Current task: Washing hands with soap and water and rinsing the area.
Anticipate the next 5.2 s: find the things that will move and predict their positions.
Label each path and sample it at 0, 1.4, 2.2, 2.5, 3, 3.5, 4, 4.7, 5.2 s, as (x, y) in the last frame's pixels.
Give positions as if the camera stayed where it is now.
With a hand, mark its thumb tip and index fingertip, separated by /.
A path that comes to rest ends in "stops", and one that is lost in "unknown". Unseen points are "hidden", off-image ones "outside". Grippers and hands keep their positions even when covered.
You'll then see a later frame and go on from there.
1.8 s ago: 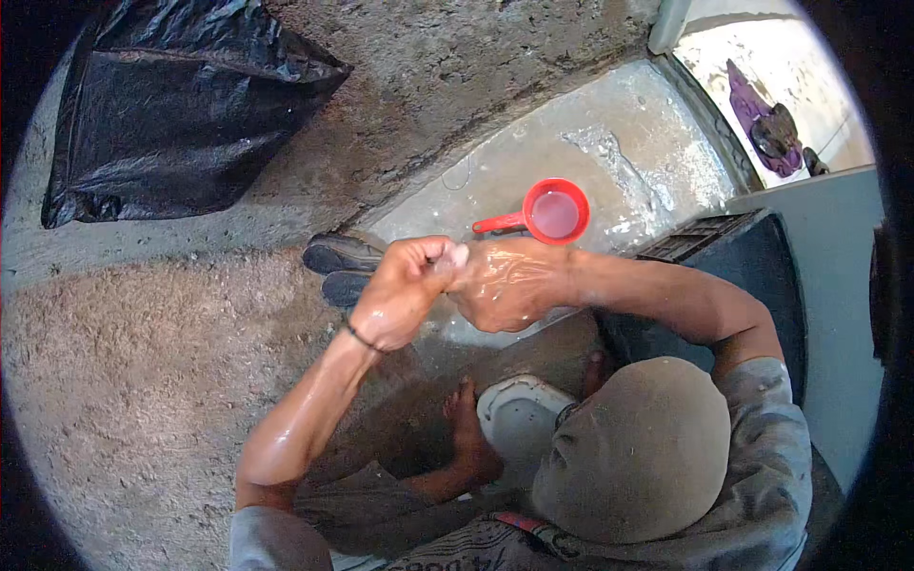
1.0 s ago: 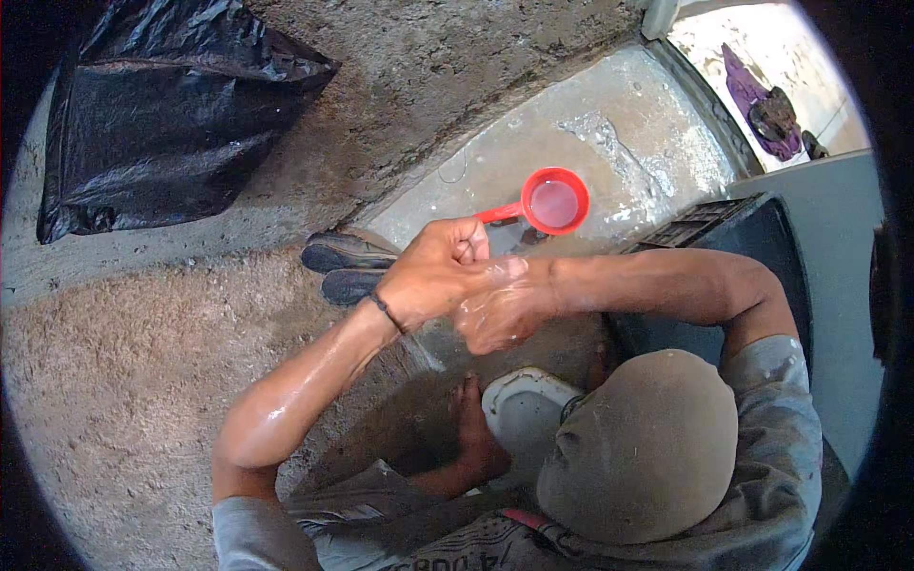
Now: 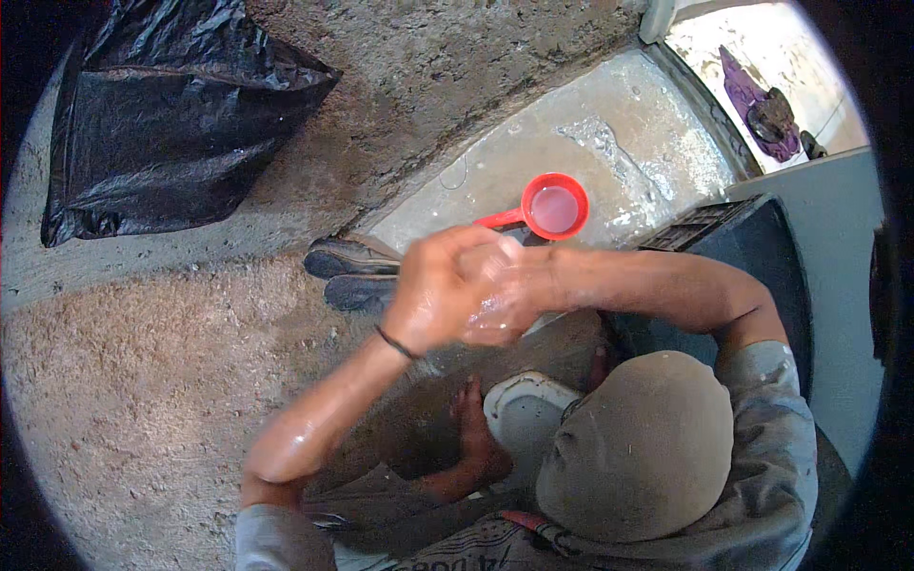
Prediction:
left hand: (500, 253)/(492, 244) (512, 231)/(488, 179) (478, 210)/(491, 213) (423, 229)/(429, 211) (473, 175)/(511, 155) (377, 191)/(461, 148) (352, 168)/(456, 138) (360, 161)/(481, 143) (364, 161)/(485, 148)
right hand: (479, 326)/(484, 319) (477, 183)/(484, 146) (487, 252)/(487, 243) (751, 246)/(751, 265) (575, 238)/(552, 212) (526, 116)/(519, 111) (513, 217)/(499, 194) (508, 202)/(495, 202) (505, 213)/(499, 208)

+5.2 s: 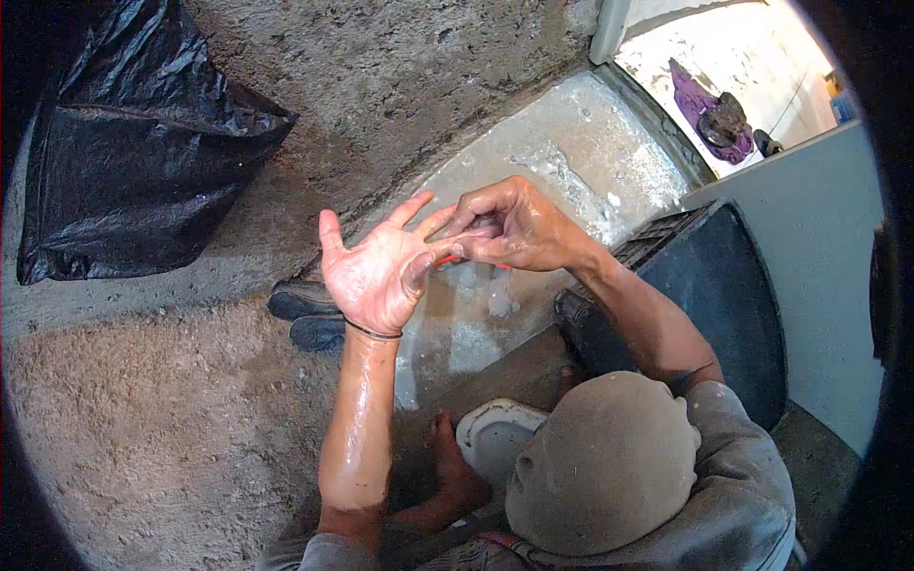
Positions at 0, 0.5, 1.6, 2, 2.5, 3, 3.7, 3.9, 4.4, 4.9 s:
left hand: (321, 205)/(436, 186) (322, 210)/(434, 192) (348, 243)/(412, 186) (346, 242)/(398, 180) (347, 237)/(400, 179) (342, 236)/(433, 193) (306, 236)/(410, 176) (264, 259)/(374, 170) (268, 256)/(385, 168) (276, 251)/(395, 167)
right hand: (458, 250)/(453, 245) (450, 235)/(444, 228) (454, 222)/(451, 198) (452, 224)/(447, 197) (448, 216)/(444, 199) (455, 202)/(443, 190) (454, 222)/(446, 198) (466, 231)/(459, 198) (443, 271)/(442, 230) (449, 255)/(449, 237)

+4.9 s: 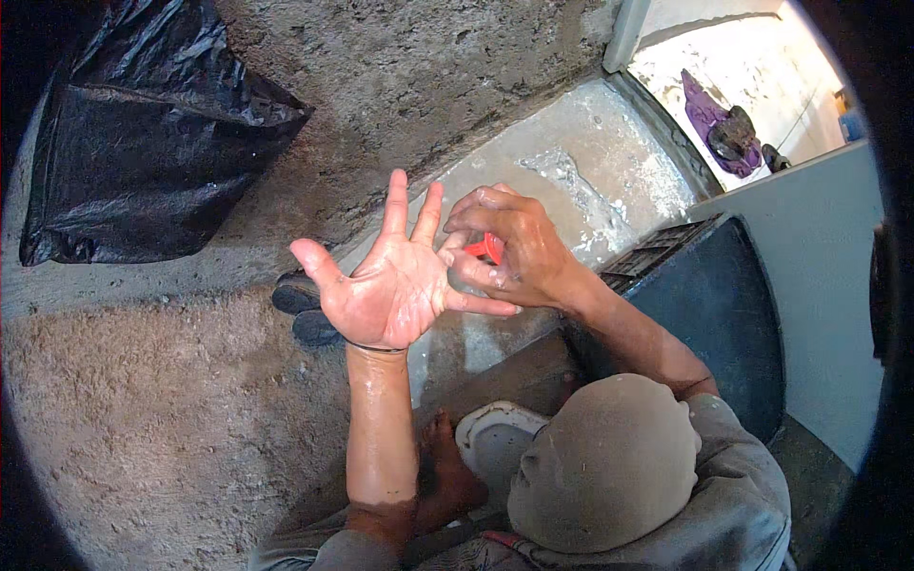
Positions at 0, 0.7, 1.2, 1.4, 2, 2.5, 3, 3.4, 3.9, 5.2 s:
left hand: (288, 243)/(411, 165) (519, 280)/(503, 236) (517, 289)/(510, 253) (509, 289)/(495, 260) (468, 273)/(448, 246) (474, 266)/(448, 244) (484, 288)/(466, 197) (454, 260)/(462, 202) (470, 279)/(468, 213) (501, 266)/(437, 185)
right hand: (460, 255)/(461, 238) (454, 278)/(522, 116) (453, 273)/(510, 131) (453, 286)/(504, 130) (448, 276)/(443, 232) (441, 285)/(456, 272) (483, 221)/(475, 181) (463, 239)/(456, 191) (468, 229)/(464, 217) (446, 253)/(455, 229)

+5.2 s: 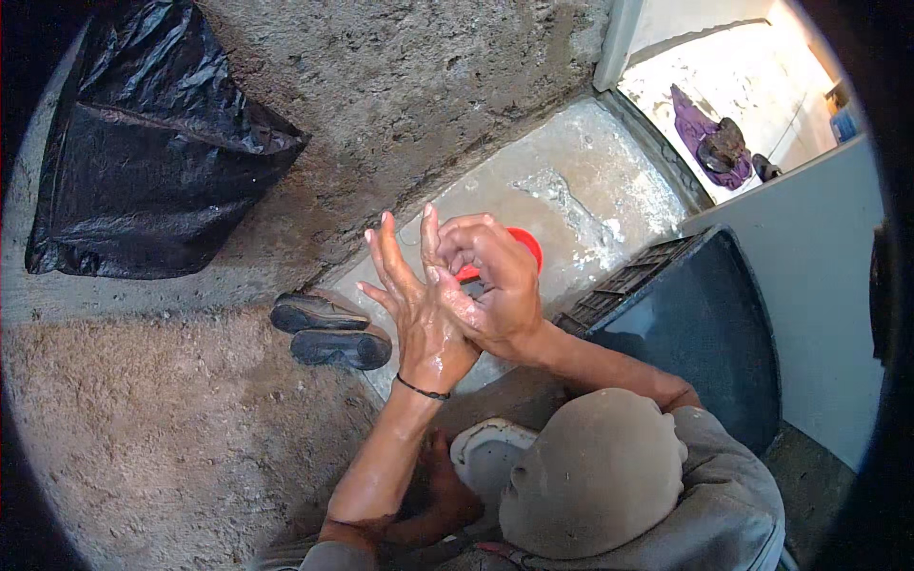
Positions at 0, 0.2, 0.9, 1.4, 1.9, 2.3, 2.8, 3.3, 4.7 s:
left hand: (490, 288)/(427, 212) (491, 292)/(430, 214) (466, 293)/(434, 218) (434, 281)/(461, 235) (428, 277)/(486, 259) (425, 295)/(484, 278) (420, 294)/(478, 278) (403, 281)/(477, 274) (399, 334)/(405, 306)
right hand: (436, 277)/(443, 254) (439, 275)/(445, 252) (442, 277)/(444, 259) (457, 248)/(465, 228) (476, 242)/(468, 255) (477, 280)/(471, 281) (481, 279)/(471, 280) (485, 268)/(468, 268) (462, 273)/(454, 278)

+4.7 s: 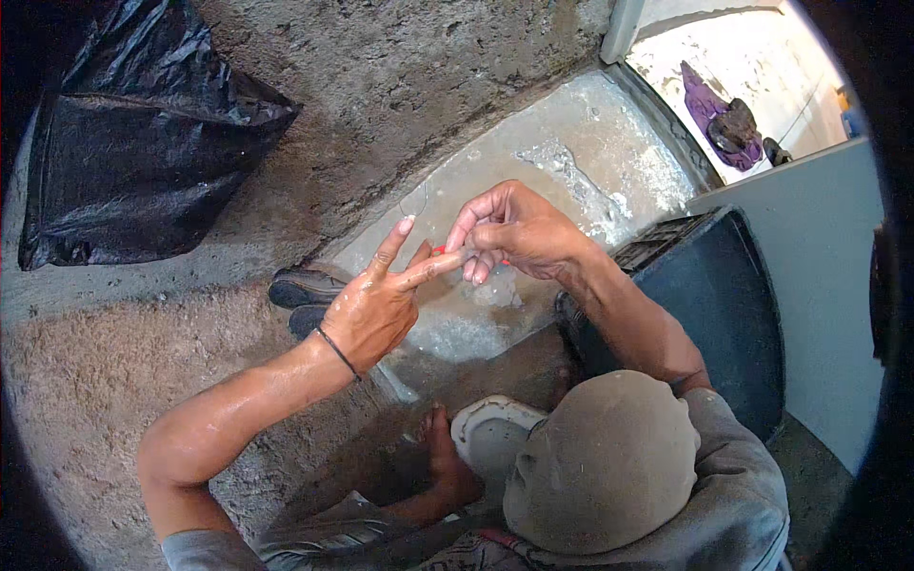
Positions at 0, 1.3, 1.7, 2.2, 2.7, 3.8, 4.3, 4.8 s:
left hand: (396, 309)/(404, 279) (421, 305)/(432, 274) (420, 305)/(427, 276) (410, 301)/(422, 261) (422, 298)/(433, 260) (444, 213)/(447, 199) (406, 225)/(424, 202) (434, 223)/(471, 205)
right hand: (462, 244)/(454, 249) (457, 261)/(449, 254) (463, 254)/(448, 251) (468, 239)/(451, 241) (466, 236)/(452, 239) (481, 184)/(483, 193) (476, 192)/(462, 181) (471, 227)/(452, 221)

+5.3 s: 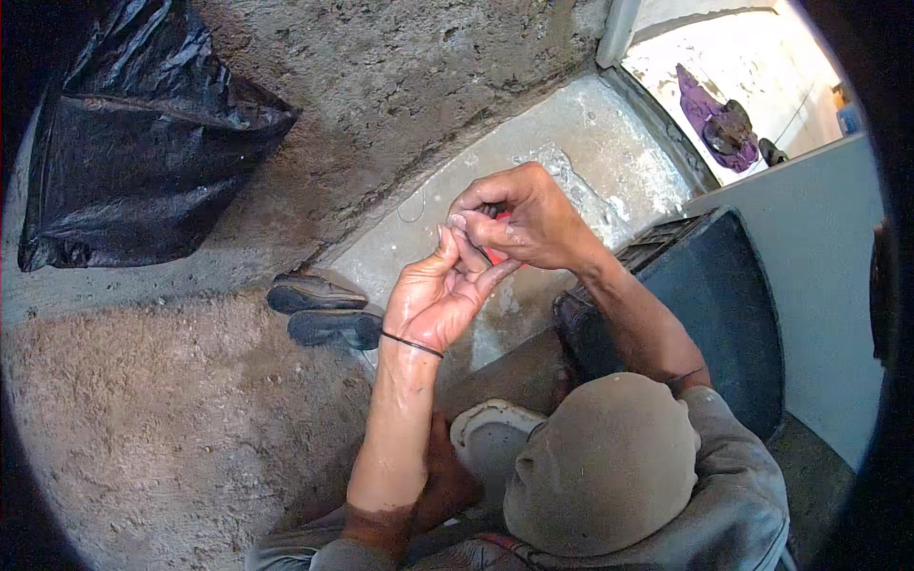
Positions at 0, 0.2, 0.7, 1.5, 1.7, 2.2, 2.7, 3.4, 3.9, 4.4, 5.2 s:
small thin nail-cleaning pick: hidden hidden hidden (538, 234) (524, 239) (525, 234) (522, 232) (519, 235) (518, 234) (521, 232) (521, 225)
left hand: (437, 227)/(466, 215) (453, 225)/(474, 218) (454, 245)/(452, 230) (497, 235)/(504, 235) (496, 240)/(503, 236) (513, 243)/(520, 230) (504, 240)/(518, 229) (503, 243)/(520, 233) (494, 242)/(510, 234) (503, 242)/(516, 235) (500, 243)/(513, 228)
right hand: (465, 228)/(459, 222) (470, 226)/(462, 224) (735, 276)/(739, 272) (549, 228)/(540, 221) (539, 236)/(529, 231) (525, 238)/(521, 238) (529, 234)/(517, 236) (527, 238)/(515, 240) (525, 240)/(515, 240) (523, 236)/(513, 236) (528, 231)/(519, 232)

